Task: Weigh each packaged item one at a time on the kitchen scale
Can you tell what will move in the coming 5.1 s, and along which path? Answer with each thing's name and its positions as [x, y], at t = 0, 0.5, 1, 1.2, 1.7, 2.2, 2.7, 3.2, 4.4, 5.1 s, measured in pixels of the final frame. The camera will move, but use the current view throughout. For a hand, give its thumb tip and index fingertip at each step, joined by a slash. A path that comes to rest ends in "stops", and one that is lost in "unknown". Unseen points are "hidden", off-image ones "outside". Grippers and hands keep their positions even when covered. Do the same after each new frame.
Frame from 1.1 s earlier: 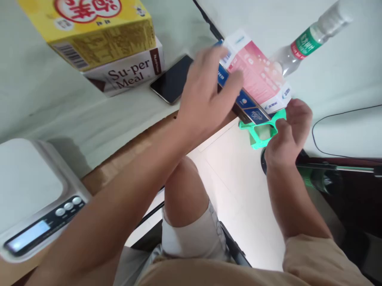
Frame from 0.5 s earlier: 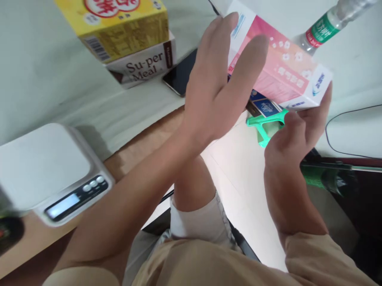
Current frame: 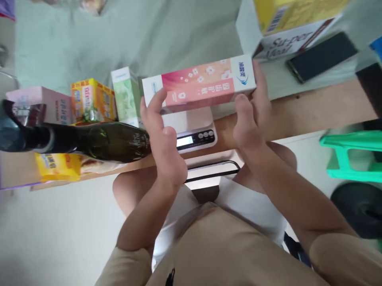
pink and white toothpaste box: [199, 84] [180, 102] [183, 101] [183, 101] [183, 101] [183, 101] [184, 102] [192, 99] [126, 83] [114, 91]
right hand: [241, 101]/[251, 58] [220, 112]/[217, 84] [252, 106]/[243, 77] [248, 105]/[240, 79] [244, 106]/[233, 81] [216, 111]/[224, 83] [202, 117]/[221, 78] [211, 111]/[225, 75] [113, 62]/[111, 52] [109, 106]/[129, 102]

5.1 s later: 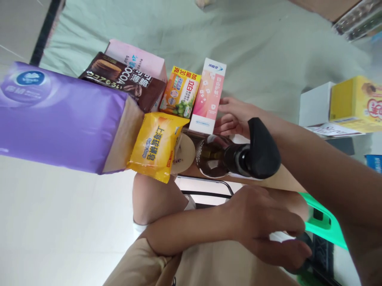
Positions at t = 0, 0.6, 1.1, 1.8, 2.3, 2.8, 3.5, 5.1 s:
blue toothpaste box: hidden outside outside outside outside [283, 143] [274, 139] [274, 139]
left hand: [314, 258]/[284, 237] [313, 245]/[289, 234] [339, 215]/[342, 230] outside outside [294, 168]/[263, 134] [292, 217]/[275, 207] [327, 248]/[288, 228]
right hand: [210, 108]/[212, 106] [330, 172]/[312, 164] outside [380, 217]/outside [378, 218]/outside [300, 167]/[308, 145] [279, 224]/[280, 197] [316, 224]/[305, 188]

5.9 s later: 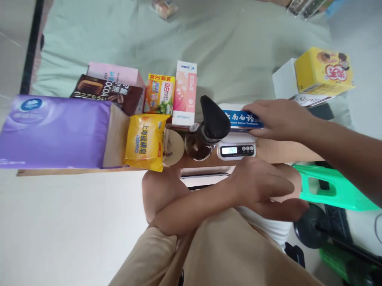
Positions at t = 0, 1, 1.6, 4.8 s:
blue toothpaste box: [236, 119] [193, 79] [186, 74] [186, 74]
left hand: [312, 203]/[262, 195] [325, 228]/[269, 204] [321, 224]/[272, 205] [273, 173]/[247, 171]
right hand: [248, 131]/[242, 114] [207, 79]/[181, 74] [203, 81]/[183, 75] [287, 136]/[283, 130]

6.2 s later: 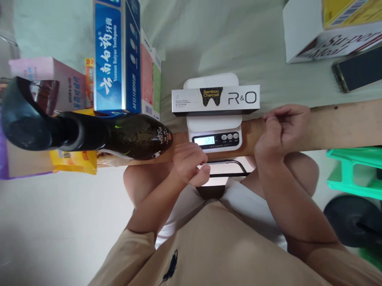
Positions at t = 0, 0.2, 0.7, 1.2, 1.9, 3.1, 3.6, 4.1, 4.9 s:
black and white R&O toothpaste box: [215, 100] [215, 100] [216, 101] [187, 82] [164, 81] stops
yellow snack box: [352, 11] [352, 11] [352, 11] [352, 11] [352, 11] [352, 11] [352, 11] outside [216, 98]
left hand: [212, 167]/[202, 169] [208, 165]/[201, 169] [204, 177]/[197, 177] [187, 193]/[186, 187] [198, 187]/[192, 184] [218, 173]/[216, 171] outside outside [182, 129]/[173, 106]
right hand: [270, 120]/[272, 115] [267, 120]/[270, 114] [226, 112]/[223, 94] [206, 68]/[199, 73] [190, 72]/[177, 57] outside outside outside [269, 110]/[252, 122]

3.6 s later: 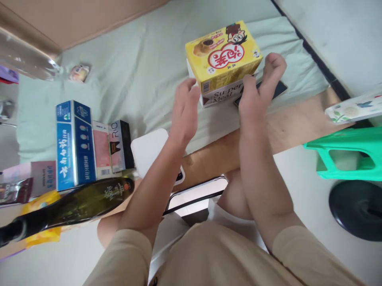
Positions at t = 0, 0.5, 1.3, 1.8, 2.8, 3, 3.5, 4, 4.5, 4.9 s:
yellow snack box: [224, 56] [203, 70] [145, 159] [147, 158] [147, 158] [147, 158] [147, 158] [147, 158] [144, 158] [137, 153]
left hand: [196, 87]/[198, 83] [161, 109]/[159, 86] [125, 189]/[123, 168] [146, 237]/[154, 231] [181, 209]/[178, 199] [178, 212]/[175, 202] unknown
right hand: [247, 79]/[268, 59] [242, 91]/[235, 79] [169, 167]/[171, 171] [195, 147]/[192, 157] [196, 148]/[194, 155] [191, 155]/[189, 161] [152, 285]/[125, 265] [156, 255]/[129, 257] [167, 164]/[168, 142] [178, 152]/[174, 137]

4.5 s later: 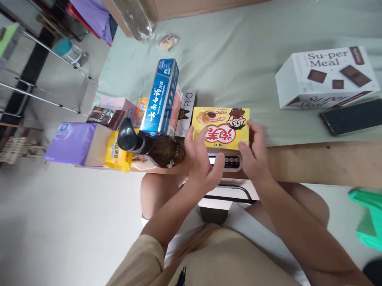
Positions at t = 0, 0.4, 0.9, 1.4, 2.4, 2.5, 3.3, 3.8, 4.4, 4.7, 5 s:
yellow snack box: [220, 129] [237, 117] [227, 61] [199, 76] [196, 76] stops
white Super Meal box: [329, 75] [329, 75] [329, 75] [329, 75] [329, 75] [329, 75] [319, 73] [286, 71] [232, 125] [226, 129] [226, 132]
left hand: [222, 157]/[206, 130] [227, 172]/[221, 137] [186, 180]/[201, 157] [183, 170]/[203, 163] [212, 155]/[227, 162] [215, 153]/[228, 160] [301, 74]/[293, 81] unknown
right hand: [237, 143]/[246, 123] [264, 134]/[275, 115] [252, 64]/[256, 45] [215, 71]/[216, 67] [362, 101]/[377, 92] unknown

